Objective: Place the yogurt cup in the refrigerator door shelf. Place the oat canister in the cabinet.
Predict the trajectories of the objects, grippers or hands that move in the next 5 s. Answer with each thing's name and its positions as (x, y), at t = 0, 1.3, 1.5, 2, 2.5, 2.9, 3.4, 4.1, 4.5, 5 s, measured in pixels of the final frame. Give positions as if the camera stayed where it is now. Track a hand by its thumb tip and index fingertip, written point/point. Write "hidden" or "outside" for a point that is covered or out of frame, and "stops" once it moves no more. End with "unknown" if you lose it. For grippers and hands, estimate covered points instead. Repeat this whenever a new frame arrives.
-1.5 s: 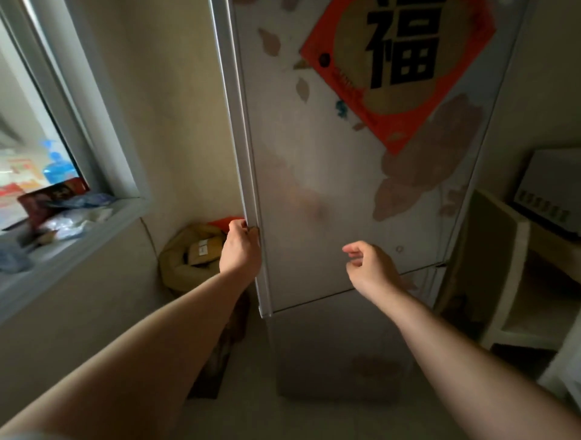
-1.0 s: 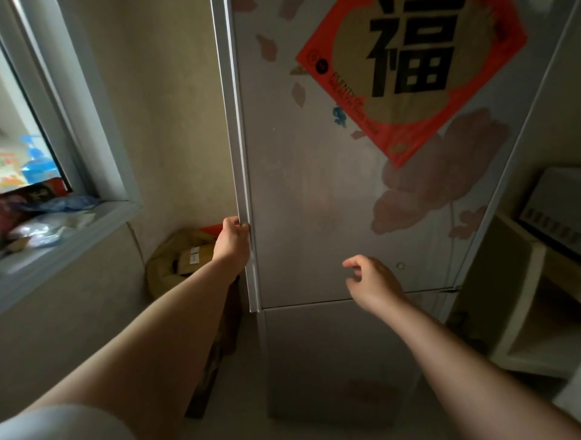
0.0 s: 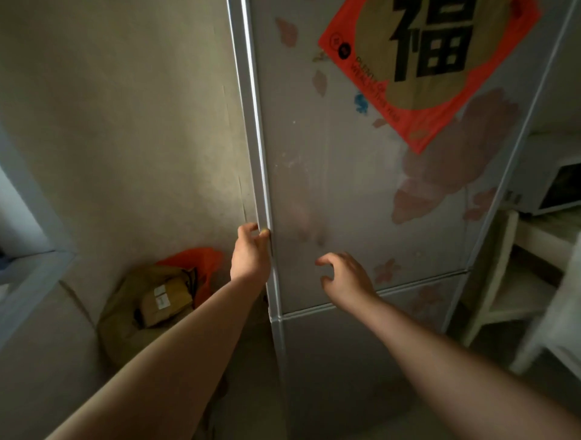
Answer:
upper refrigerator door with red decoration: (386, 154) (531, 177) (531, 177) hidden hidden hidden hidden hidden hidden hidden
left hand: (264, 230)/(259, 230) outside outside outside unknown
right hand: (325, 276)/(317, 260) outside outside outside unknown

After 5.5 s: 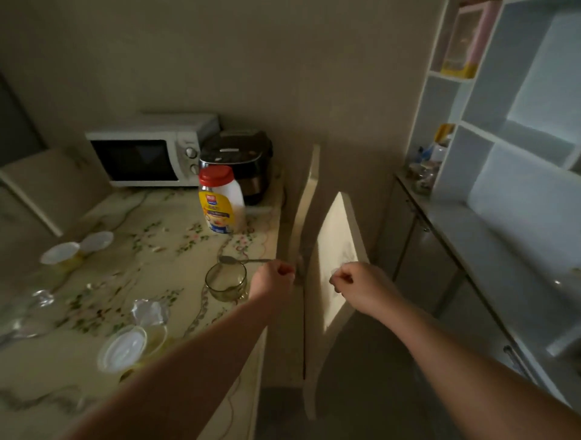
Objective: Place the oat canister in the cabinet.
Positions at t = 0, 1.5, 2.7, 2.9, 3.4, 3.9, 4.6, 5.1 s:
oat canister with red lid and yellow label: (221, 201) (226, 194) (308, 160) (358, 156) (483, 141) (515, 107) (539, 90) (536, 86)
left hand: (290, 272)/(294, 268) (233, 183)/(196, 170) (321, 137)/(289, 117) (376, 133)/(343, 115) (478, 100)/(456, 99) (473, 98)/(486, 106) (507, 85)/(514, 86) (495, 113)/(504, 108)
right hand: (331, 275)/(331, 287) (254, 206)/(254, 212) (295, 183)/(324, 159) (342, 179)/(374, 157) (456, 157)/(495, 143) (494, 118)/(550, 100) (519, 100)/outside (520, 112)/(559, 105)

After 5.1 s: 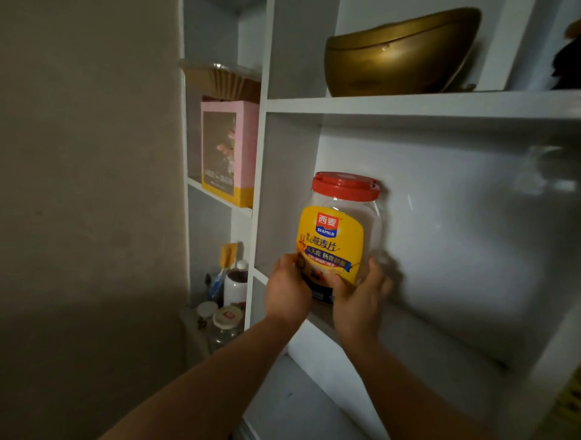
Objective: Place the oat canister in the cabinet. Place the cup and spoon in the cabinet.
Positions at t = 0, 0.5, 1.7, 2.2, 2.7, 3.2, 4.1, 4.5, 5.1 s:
oat canister with red lid and yellow label: (338, 236) (320, 228) (380, 273) hidden hidden hidden hidden hidden hidden
left hand: (296, 272)/(305, 262) (288, 285)/(284, 248) outside unknown
right hand: (331, 274)/(370, 260) (322, 300)/(345, 254) outside unknown

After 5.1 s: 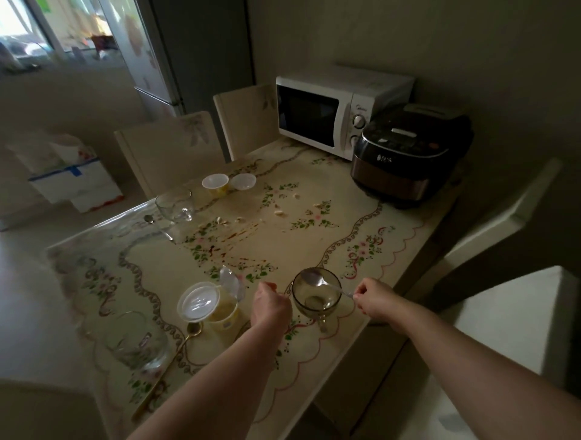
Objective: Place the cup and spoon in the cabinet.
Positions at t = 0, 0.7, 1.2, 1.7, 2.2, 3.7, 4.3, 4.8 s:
silver spoon: (332, 286) (329, 300) (326, 297) (338, 297) stops
long gold spoon: (168, 367) (168, 367) (168, 367) (168, 367) (169, 361) (144, 400) (57, 373) (76, 360)
left hand: (275, 293)/(273, 286) (275, 297)/(273, 289) (265, 309)/(270, 304) (220, 348)/(227, 345) (154, 389)/(145, 383) (103, 425)/(112, 423) (4, 403)/(20, 396) (51, 341)/(55, 347)
right hand: (353, 293)/(354, 292) (348, 294)/(343, 293) (335, 293)/(329, 284) (266, 316)/(256, 314) (234, 375)/(228, 355) (236, 381)/(222, 364) (191, 362)/(171, 356) (198, 349)/(181, 343)

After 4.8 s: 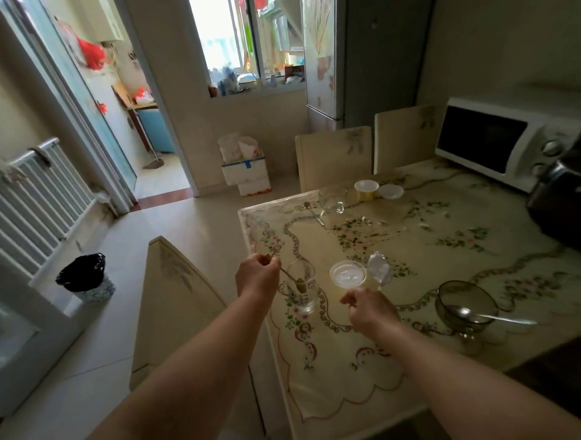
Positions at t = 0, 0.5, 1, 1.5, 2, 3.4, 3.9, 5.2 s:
smoky glass mug: (466, 308) (466, 308) (466, 308) (466, 308) (466, 308) (470, 308) (472, 351) outside
silver spoon: (494, 318) (494, 318) (494, 318) (494, 318) (494, 318) (494, 316) (512, 364) outside
long gold spoon: (285, 273) (295, 278) (290, 277) (290, 273) (305, 271) (401, 278) (392, 288) outside
clear drinking glass: (302, 288) (302, 288) (302, 288) (303, 280) (319, 282) (408, 303) (395, 314) outside
left hand: (276, 255)/(278, 260) (293, 258)/(292, 264) (288, 285)/(279, 265) (320, 290)/(286, 269) (333, 291)/(306, 277) (440, 312)/(397, 284) (415, 333)/(391, 292) outside
right hand: (353, 304)/(339, 295) (362, 315)/(350, 305) (379, 335)/(367, 323) (394, 348)/(384, 340) (413, 362)/(402, 349) (470, 328)/(461, 336) (474, 377)/(458, 381) outside

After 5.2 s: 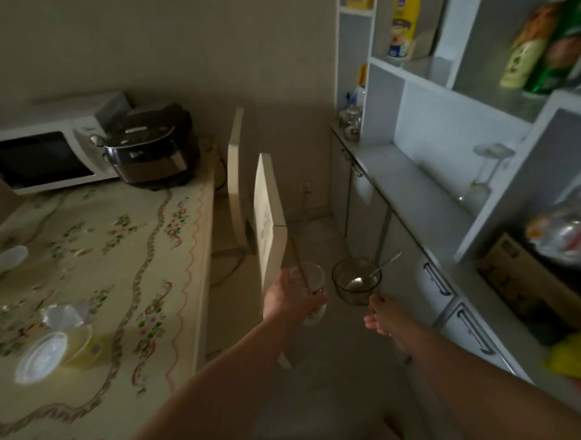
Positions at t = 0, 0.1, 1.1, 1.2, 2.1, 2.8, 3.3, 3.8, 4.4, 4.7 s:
smoky glass mug: (356, 280) (366, 266) (415, 172) (418, 169) (431, 189) (427, 185) stops
silver spoon: (375, 271) (386, 255) (431, 164) (433, 161) (449, 182) (452, 180) (452, 180) (452, 180) (452, 180) hidden
long gold spoon: (300, 267) (316, 252) (365, 149) (369, 143) (390, 140) (407, 139) (411, 145) stops
clear drinking glass: (309, 289) (324, 275) (370, 169) (374, 161) (393, 156) (410, 153) (415, 159) (409, 163) stops
left hand: (325, 293)/(300, 270) (342, 278)/(316, 256) (385, 166)/(365, 157) (388, 159)/(369, 150) (401, 155)/(389, 144) (415, 155)/(405, 143) (419, 162)/(409, 150) (402, 150)/(389, 141) (322, 145)/(321, 145) (259, 175)/(260, 175)
right hand: (375, 297)/(367, 305) (384, 283)/(375, 288) (421, 182)/(417, 185) (422, 180)/(417, 182) (427, 199)/(420, 199) (430, 178)/(427, 181) (437, 172)/(430, 174) (419, 165)/(413, 167) (350, 162)/(350, 170) (293, 181)/(295, 188)

